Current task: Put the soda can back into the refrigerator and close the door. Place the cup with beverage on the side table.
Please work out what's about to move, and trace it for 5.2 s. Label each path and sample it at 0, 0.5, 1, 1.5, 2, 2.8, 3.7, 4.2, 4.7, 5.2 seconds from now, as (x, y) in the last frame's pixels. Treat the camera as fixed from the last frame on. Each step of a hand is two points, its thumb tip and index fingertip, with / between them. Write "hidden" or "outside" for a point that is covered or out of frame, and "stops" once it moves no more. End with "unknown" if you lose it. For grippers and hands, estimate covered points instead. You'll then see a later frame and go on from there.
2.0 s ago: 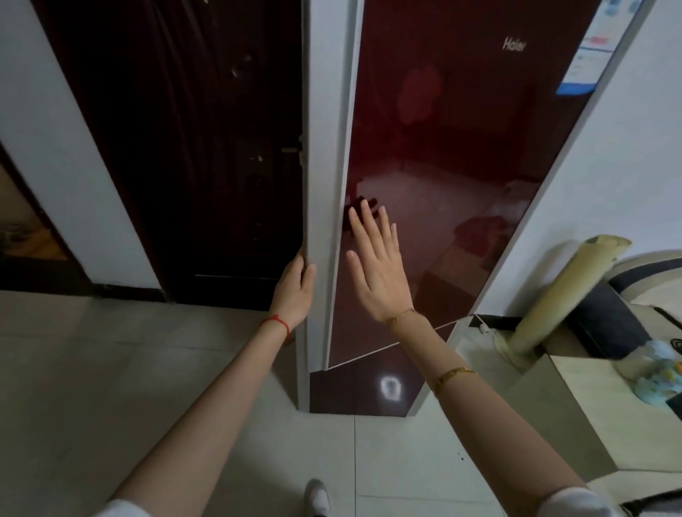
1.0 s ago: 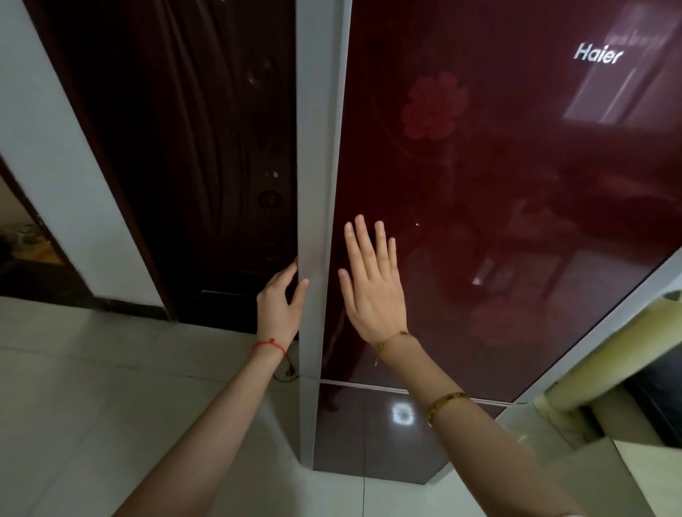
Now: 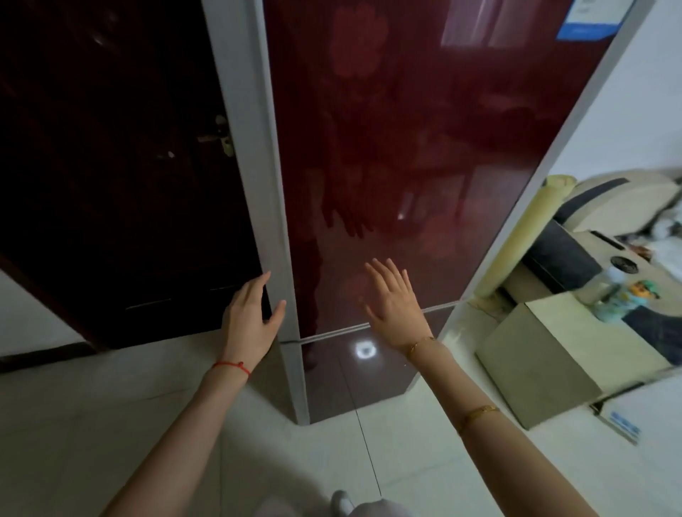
left hand: (282, 300)/(266, 272) (370, 349)/(375, 320) (536, 485)/(535, 448) outside outside unknown
right hand: (361, 297)/(369, 262) (463, 373)/(486, 338) outside outside unknown

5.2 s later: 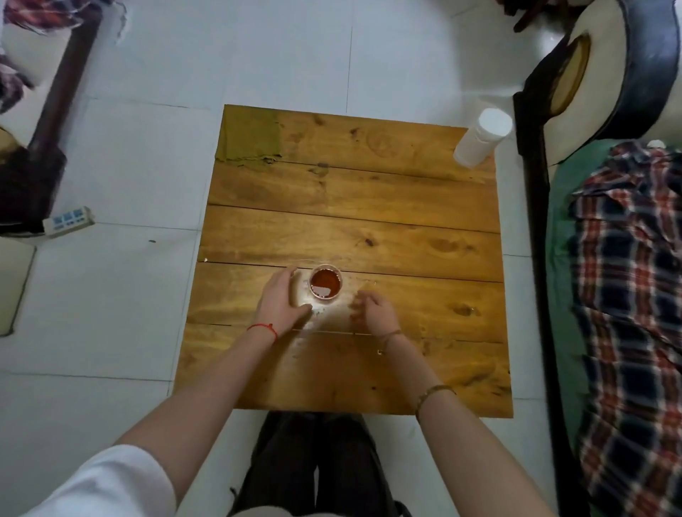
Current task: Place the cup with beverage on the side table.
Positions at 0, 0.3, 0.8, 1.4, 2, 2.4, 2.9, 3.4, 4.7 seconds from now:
small glass cup of amber drink: (325, 284) (324, 282) (323, 283) (307, 291) (202, 396) outside outside outside outside
left hand: (312, 309)/(296, 267) (326, 307)/(313, 274) (336, 297)/(323, 272) (323, 321)/(299, 273) (233, 445)/(182, 377) outside outside outside outside
right hand: (366, 302)/(355, 300) (351, 296)/(341, 293) (348, 296)/(336, 292) (347, 308)/(329, 305) (293, 364)/(261, 385) (121, 443)/(87, 472) outside outside outside

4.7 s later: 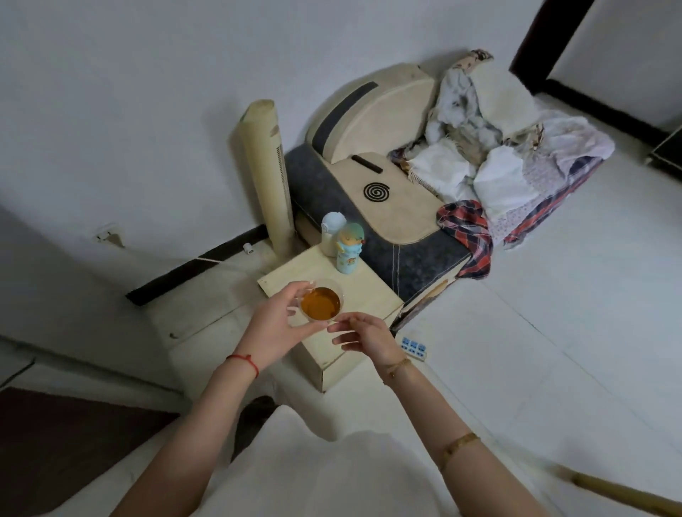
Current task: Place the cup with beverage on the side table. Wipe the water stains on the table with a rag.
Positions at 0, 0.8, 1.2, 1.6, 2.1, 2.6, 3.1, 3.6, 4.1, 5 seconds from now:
small glass cup of amber drink: (321, 303) (304, 246) (318, 262) (325, 281) (329, 294) stops
left hand: (327, 325)/(314, 283) (295, 257)/(310, 232) (312, 271)/(323, 250) (320, 288)/(329, 270) (326, 301)/(333, 285) (321, 305)/(329, 283) (303, 272)/(316, 256) (298, 257)/(317, 241) (327, 311)/(355, 301) outside
right hand: (355, 323)/(334, 323) (317, 273)/(308, 267) (325, 287)/(321, 282) (328, 301)/(325, 296) (334, 312)/(330, 307) (334, 313)/(334, 310) (340, 293)/(356, 294) (326, 286)/(350, 286) (360, 387)/(388, 396) outside

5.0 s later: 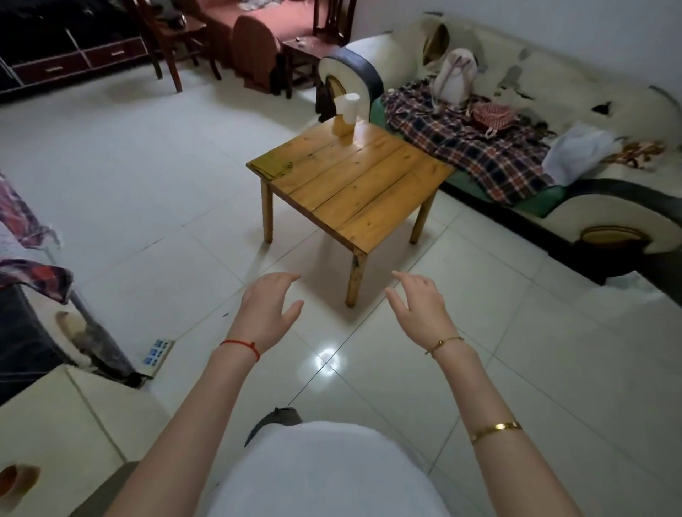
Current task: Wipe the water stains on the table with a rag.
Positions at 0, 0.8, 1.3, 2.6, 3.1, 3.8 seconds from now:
left hand: (300, 300)/(298, 273) (398, 179)/(395, 163) (402, 143)/(397, 131) (400, 126)/(386, 120) (347, 117)/(340, 114) (282, 159)/(278, 163)
right hand: (389, 287)/(394, 271) (457, 173)/(458, 169) (444, 138)/(442, 136) (419, 111)/(410, 113) (367, 100)/(362, 105) (304, 143)/(307, 147)

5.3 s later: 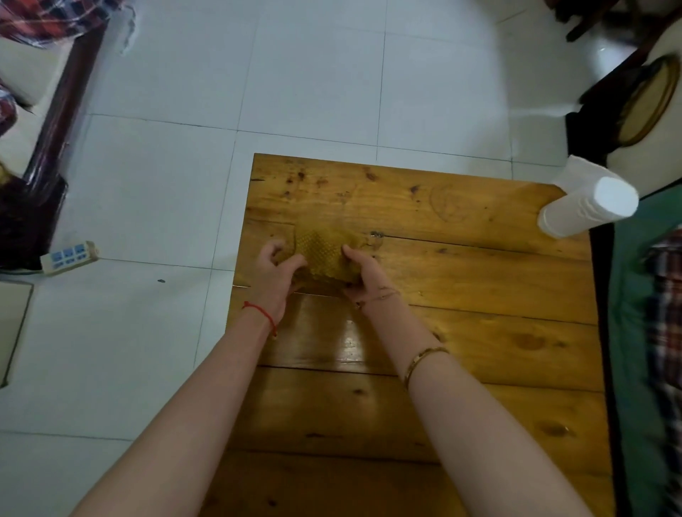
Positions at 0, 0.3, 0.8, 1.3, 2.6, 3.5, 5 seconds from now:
olive-yellow rag: (325, 254) (405, 293) (533, 376) (503, 408) (489, 394) (486, 407) (437, 416)
left hand: (305, 256)/(296, 245) (351, 315)/(341, 279) (392, 414)/(397, 384) (395, 455)/(398, 420) (380, 425)/(380, 391) (378, 427)/(372, 394) (376, 428)/(368, 394)
right hand: (332, 242)/(335, 251) (414, 290)/(414, 288) (538, 378)/(542, 369) (518, 408)/(530, 397) (461, 412)/(470, 376) (466, 411)/(473, 380) (419, 435)/(419, 402)

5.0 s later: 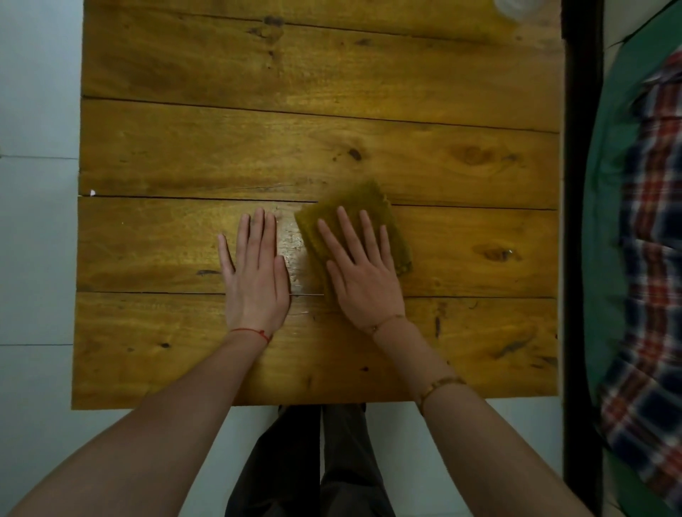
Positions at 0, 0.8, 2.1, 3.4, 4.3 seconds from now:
olive-yellow rag: (352, 237) (394, 214) (417, 149) (402, 269) (366, 170)
left hand: (277, 255)/(266, 216) (259, 233)/(248, 194) (259, 233)/(247, 190) (262, 261)/(250, 221) (259, 213)/(248, 170)
right hand: (331, 261)/(329, 222) (366, 223)/(375, 185) (388, 149)/(408, 114) (377, 281)/(388, 242) (335, 183)/(345, 143)

